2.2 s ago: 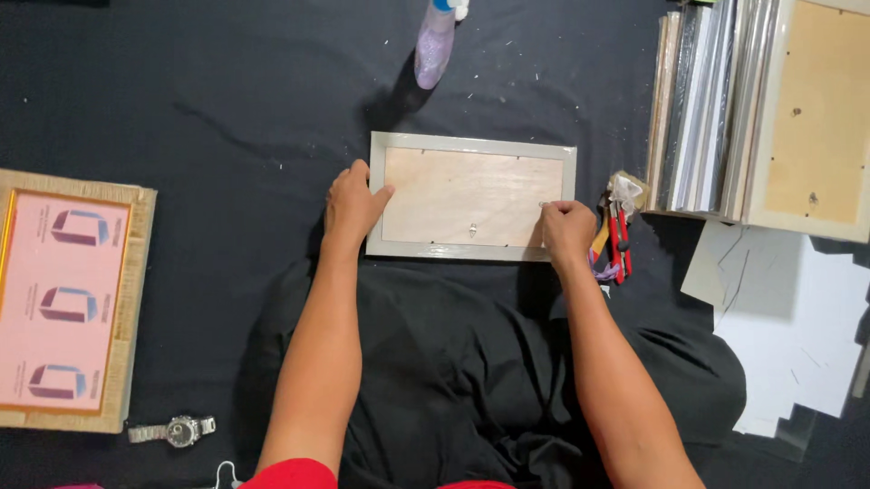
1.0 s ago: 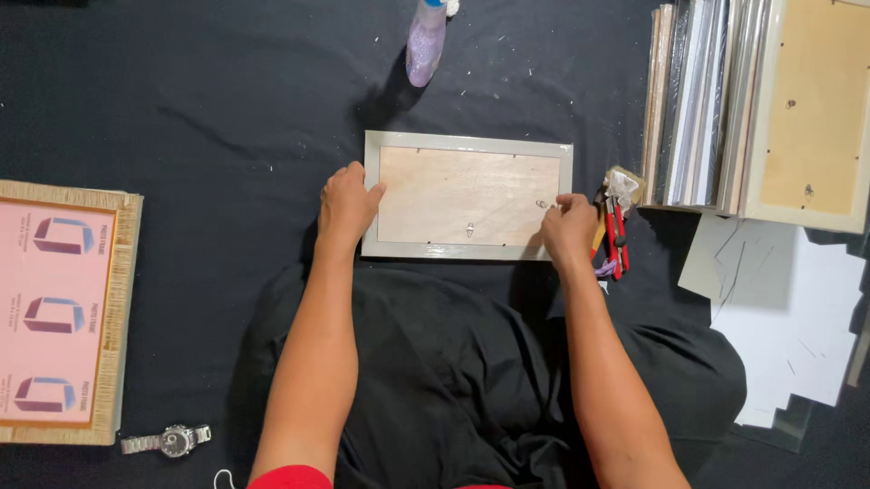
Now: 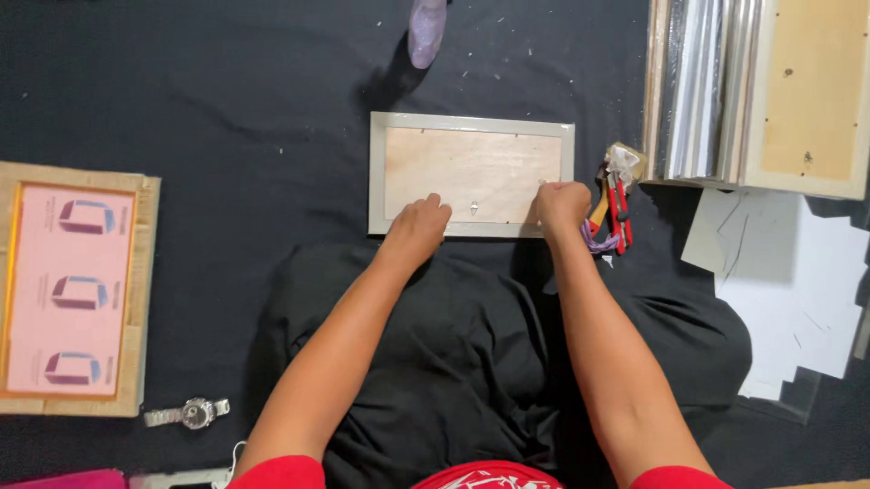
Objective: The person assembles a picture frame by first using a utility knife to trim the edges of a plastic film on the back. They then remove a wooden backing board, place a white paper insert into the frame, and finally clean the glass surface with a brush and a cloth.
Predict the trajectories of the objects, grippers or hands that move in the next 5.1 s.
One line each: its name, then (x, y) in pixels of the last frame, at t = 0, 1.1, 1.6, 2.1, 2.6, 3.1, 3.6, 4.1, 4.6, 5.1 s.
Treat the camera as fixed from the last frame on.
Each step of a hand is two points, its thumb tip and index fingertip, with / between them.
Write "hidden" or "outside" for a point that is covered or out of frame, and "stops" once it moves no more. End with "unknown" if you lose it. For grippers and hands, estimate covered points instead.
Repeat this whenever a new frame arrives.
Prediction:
left hand: (435, 234)/(439, 220) (409, 183)/(371, 155) (404, 199)/(364, 169) (403, 195)/(366, 170) (403, 191)/(373, 160) (435, 241)/(435, 219) (435, 243)/(431, 222) (379, 217)/(359, 196) (394, 206)/(381, 198) (385, 201)/(380, 197)
right hand: (554, 189)/(549, 193) (543, 182)/(564, 188) (542, 182)/(567, 183) (566, 190)/(561, 180) (558, 199)/(559, 191) (502, 243)/(507, 228) (502, 242)/(509, 226) (476, 219)/(477, 208) stops

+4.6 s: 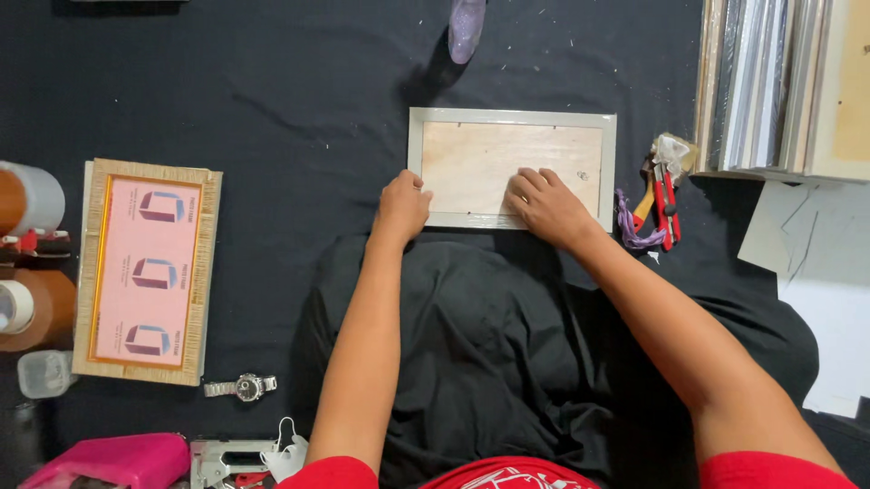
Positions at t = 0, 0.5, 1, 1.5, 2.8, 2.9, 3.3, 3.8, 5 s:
left hand: (430, 196)/(418, 188) (422, 192)/(417, 188) (423, 158)/(408, 161) (423, 154)/(406, 160) (436, 176)/(418, 173) (432, 176)/(417, 173) (427, 172)/(415, 174) (423, 173)/(415, 172) (425, 174)/(408, 161)
right hand: (514, 206)/(513, 197) (510, 205)/(511, 197) (508, 207)/(507, 195) (565, 210)/(568, 205) (609, 203)/(606, 194) (613, 203)/(609, 194) (613, 209)/(601, 189) (596, 194)/(595, 182) (581, 175)/(585, 181)

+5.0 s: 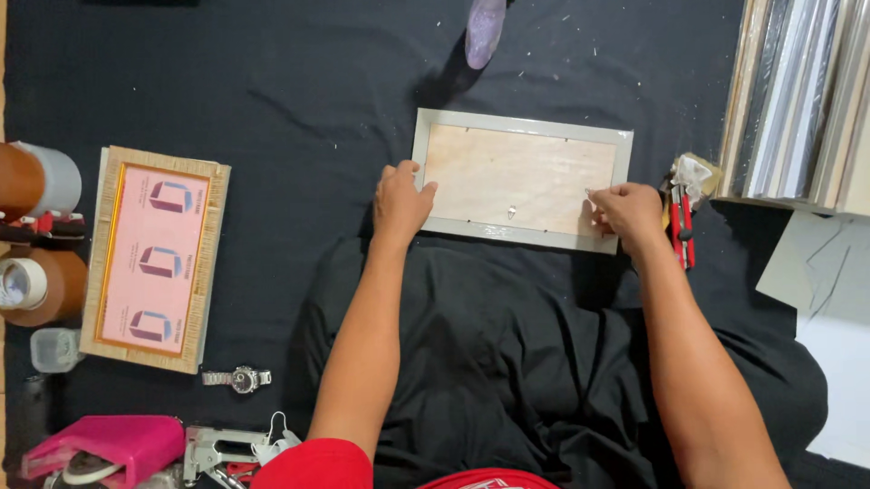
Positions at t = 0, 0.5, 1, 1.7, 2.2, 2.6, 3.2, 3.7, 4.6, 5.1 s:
left hand: (430, 186)/(414, 171) (501, 243)/(513, 204) (440, 172)/(403, 148) (473, 225)/(410, 160) (471, 232)/(414, 157) (470, 231)/(413, 158) (477, 240)/(418, 157) (579, 240)/(602, 185) (584, 229)/(593, 204) (570, 228)/(582, 193)
right hand: (592, 197)/(597, 202) (640, 196)/(636, 183) (597, 239)/(593, 233) (595, 237)/(615, 240) (595, 233)/(620, 235) (595, 232)/(622, 236) (591, 238)/(615, 232) (604, 232)/(604, 240) (576, 224)/(604, 235) (581, 228)/(604, 236)

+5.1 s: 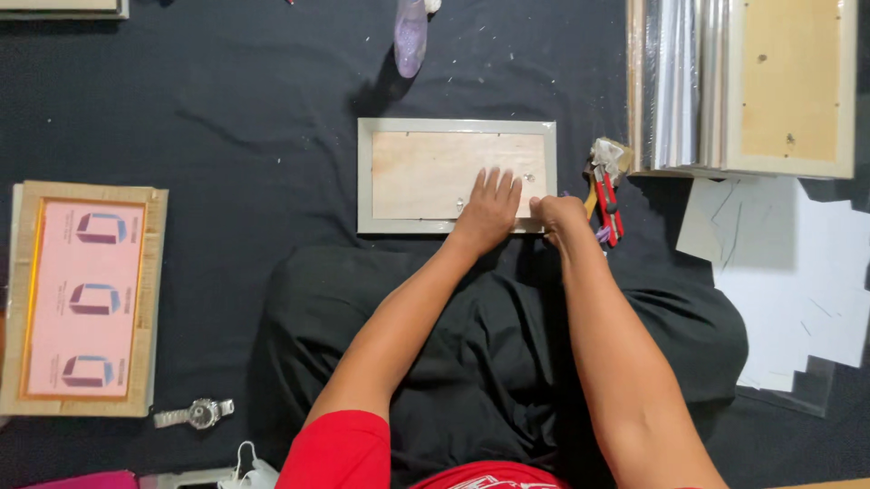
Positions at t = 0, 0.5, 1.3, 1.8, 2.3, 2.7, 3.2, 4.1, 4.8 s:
wooden backing board: (458, 175) (458, 176) (465, 160) (462, 163) (463, 177) (440, 151) (269, 129) (293, 147) (293, 147)
left hand: (516, 215)/(520, 179) (518, 233)/(522, 186) (393, 188)/(408, 174) (354, 153)/(358, 175) (382, 180)/(376, 187) (342, 165)/(338, 161) (236, 208)/(228, 200) (376, 194)/(338, 184) (358, 164)/(340, 143)
right hand: (525, 213)/(546, 219) (527, 193)/(549, 220) (542, 178)/(547, 186) (546, 183)/(545, 189) (543, 181)/(551, 190) (547, 151)/(545, 157) (543, 166)/(550, 172) (527, 196)/(558, 186) (500, 193)/(499, 185)

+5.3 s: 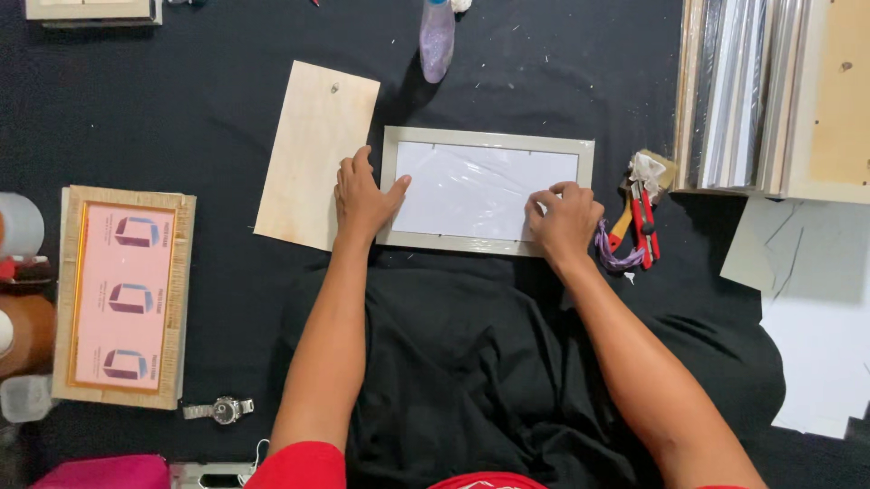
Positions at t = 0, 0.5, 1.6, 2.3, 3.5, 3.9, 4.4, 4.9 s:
clear plastic film: (485, 192) (485, 192) (504, 191) (661, 201) (667, 192) (646, 197) stops
left hand: (407, 179)/(369, 151) (404, 181)/(370, 153) (385, 166)/(362, 147) (387, 171)/(363, 153) (392, 188)/(379, 194) (391, 189)/(378, 194) (386, 162)/(393, 174) (392, 160)/(402, 177)
right hand: (534, 205)/(535, 203) (531, 205)/(544, 185) (547, 173)/(550, 171) (736, 207)/(733, 201) (594, 201)/(636, 183) (597, 203)/(641, 204) (513, 221)/(534, 194) (396, 232)/(434, 196)

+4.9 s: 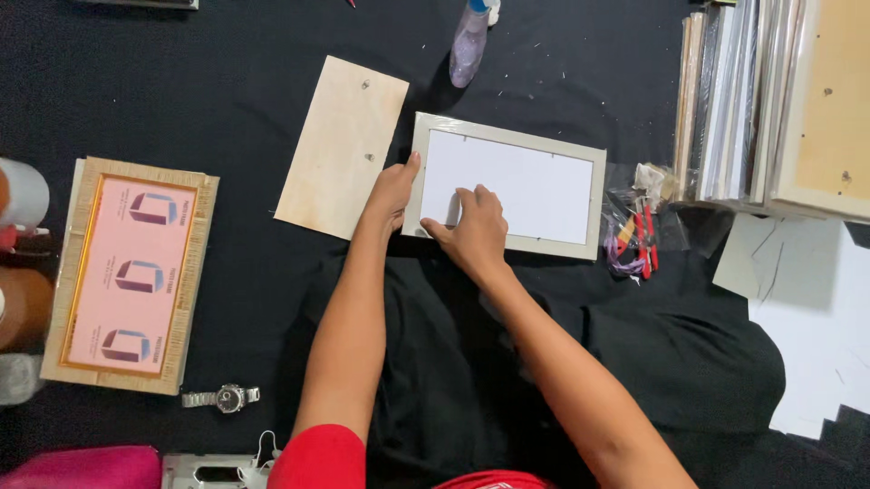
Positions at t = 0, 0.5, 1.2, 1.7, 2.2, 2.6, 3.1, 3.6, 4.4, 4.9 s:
white paper insert: (506, 187) (506, 187) (509, 185) (505, 186) (505, 186) (509, 187) (510, 189) (510, 189) (514, 187) (486, 184)
left hand: (427, 153)/(429, 171) (420, 150)/(427, 171) (423, 153)/(418, 164) (423, 145)/(417, 161) (413, 146)/(415, 161) (444, 167)/(434, 174) (431, 170)/(425, 173) (417, 163)/(416, 164) (444, 171)/(432, 173) (414, 175)/(408, 175)
right hand: (425, 222)/(461, 190) (423, 214)/(476, 180) (441, 204)/(501, 179) (436, 211)/(497, 186) (433, 214)/(495, 187) (446, 209)/(499, 190) (482, 233)/(523, 213) (423, 218)/(488, 190) (429, 205)/(485, 188) (483, 238)/(518, 211)

